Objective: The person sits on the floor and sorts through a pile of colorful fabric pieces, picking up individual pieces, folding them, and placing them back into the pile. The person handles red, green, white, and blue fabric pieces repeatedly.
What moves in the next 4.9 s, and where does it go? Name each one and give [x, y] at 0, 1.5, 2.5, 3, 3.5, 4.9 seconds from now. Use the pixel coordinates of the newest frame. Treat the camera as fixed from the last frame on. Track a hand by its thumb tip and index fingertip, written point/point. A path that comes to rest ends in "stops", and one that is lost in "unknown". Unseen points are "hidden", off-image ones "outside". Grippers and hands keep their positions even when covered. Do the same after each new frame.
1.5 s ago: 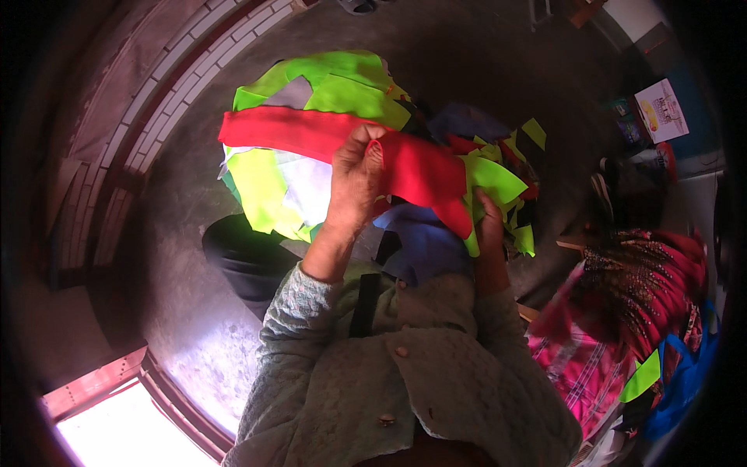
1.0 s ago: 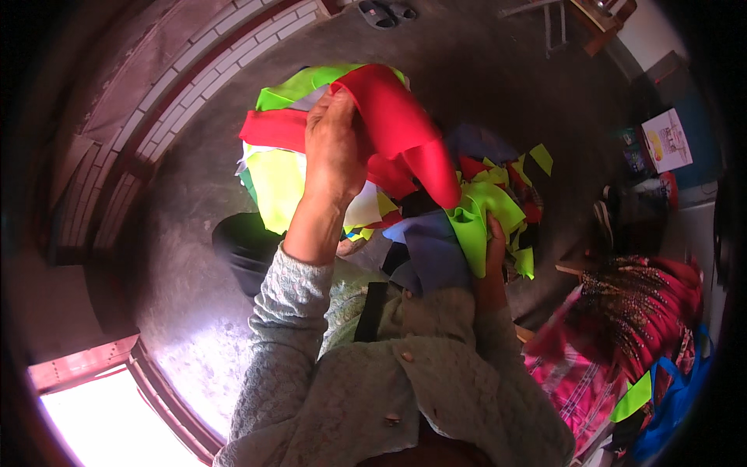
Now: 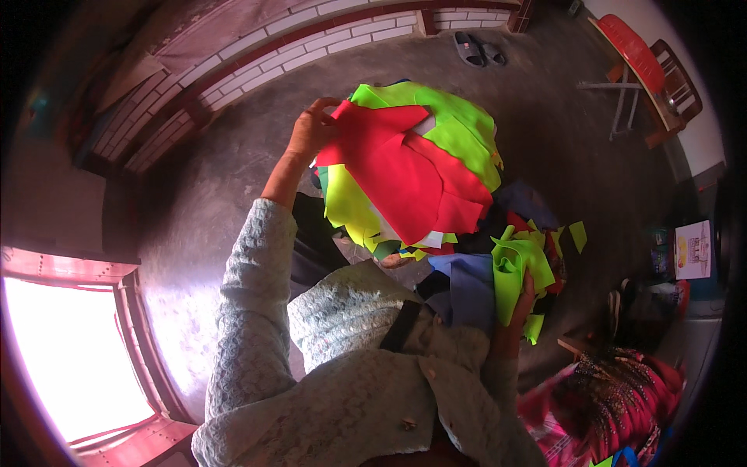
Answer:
red fabric piece: [383, 163] [381, 155] [373, 121] [369, 121] [369, 126] [364, 149]
left hand: [338, 127]/[342, 109] [376, 214]/[383, 196] [380, 146]/[382, 113] [372, 162]/[385, 142] [378, 168]/[378, 159] [406, 205]/[401, 192]

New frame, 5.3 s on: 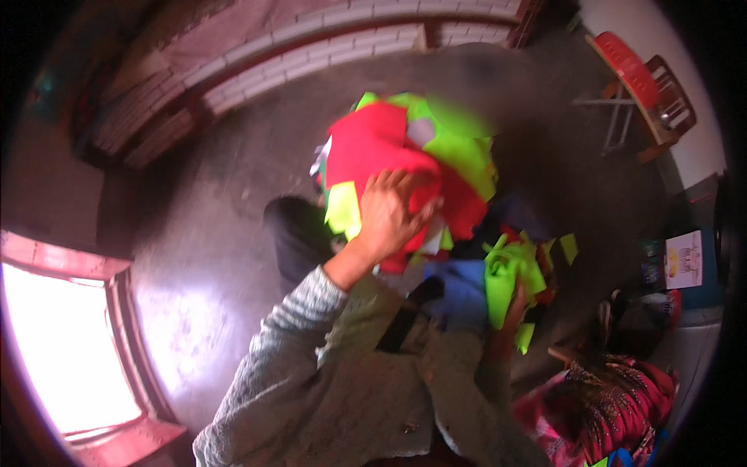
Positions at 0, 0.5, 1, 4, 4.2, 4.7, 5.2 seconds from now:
red fabric piece: [376, 161] [383, 183] stops
pointed neon green fabric piece: [512, 269] [511, 265] [513, 264] [511, 254] stops
left hand: [428, 201]/[418, 187] [426, 174]/[406, 138] [426, 177]/[404, 142] unknown
right hand: [519, 280]/[509, 267] [503, 274]/[509, 262] [502, 273]/[511, 264] [500, 266]/[507, 255] stops

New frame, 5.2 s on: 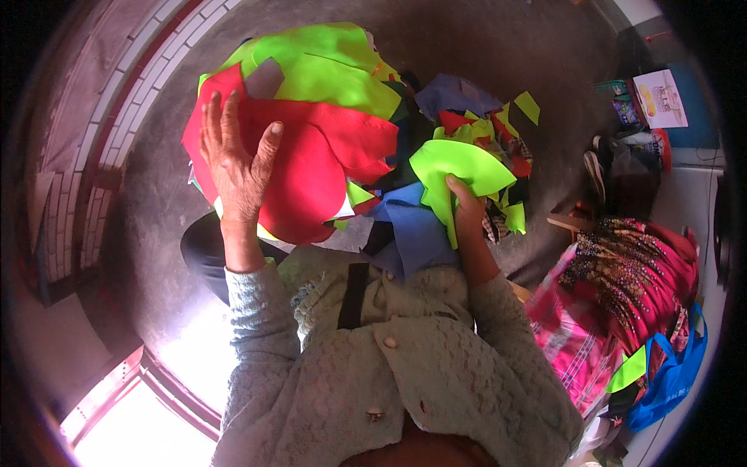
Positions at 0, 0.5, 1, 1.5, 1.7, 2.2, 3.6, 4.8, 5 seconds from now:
pointed neon green fabric piece: [460, 167] [466, 177] [453, 176] [339, 49] outside [249, 64] [220, 89] stops
large neon green fabric piece: hidden hidden hidden [450, 163] [447, 163] [448, 163] [446, 166] [392, 145] [374, 142]
small neon green fabric piece: hidden hidden hidden hidden hidden hidden hidden [427, 202] [427, 222]
left hand: [286, 126]/[239, 92] [440, 183]/[450, 144] [436, 172]/[427, 157] [304, 30]/[305, 13] [215, 5]/[224, 3] [240, 68]/[240, 55] [366, 174]/[364, 158] [411, 177]/[412, 163] [369, 166]/[376, 145]
right hand: [450, 177]/[452, 163] [444, 185]/[450, 167] [447, 189]/[452, 164] [447, 182]/[453, 154] [446, 180]/[452, 155] [446, 182]/[452, 158] [442, 185]/[447, 163] [414, 208]/[421, 190] [419, 199]/[426, 190]

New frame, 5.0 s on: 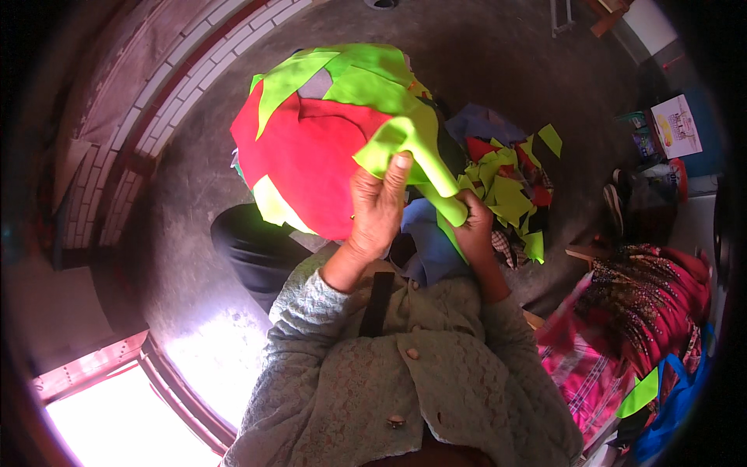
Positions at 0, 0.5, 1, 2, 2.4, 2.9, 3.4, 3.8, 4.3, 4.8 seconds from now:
pointed neon green fabric piece: [286, 79] [286, 79] [286, 79] [286, 79] [286, 79] [258, 84] [252, 85] [240, 81] [244, 88] [248, 96]
large neon green fabric piece: [406, 152] [373, 25] [356, 75] [358, 67] [349, 74] [360, 76] stops
small neon green fabric piece: [449, 231] [449, 214] [449, 215] [451, 211] [451, 215] [451, 215] [449, 212] [449, 212] [449, 210] [467, 210]
left hand: [403, 158]/[410, 142] [343, 11]/[352, 2] [323, 74]/[313, 60] [386, 84]/[375, 66] [310, 86]/[295, 62] [304, 84]/[298, 71] [296, 76]/[298, 64] [289, 76]/[289, 69] [270, 98]/[276, 89] [300, 114]/[306, 87]
right hand: [443, 209]/[450, 201] [446, 208]/[450, 204] [446, 207]/[450, 204] [450, 207]/[453, 204] [449, 211]/[454, 206] [448, 209]/[453, 203] [449, 208]/[453, 203] [448, 208]/[453, 204] [447, 206]/[452, 203] [477, 187]/[470, 178]

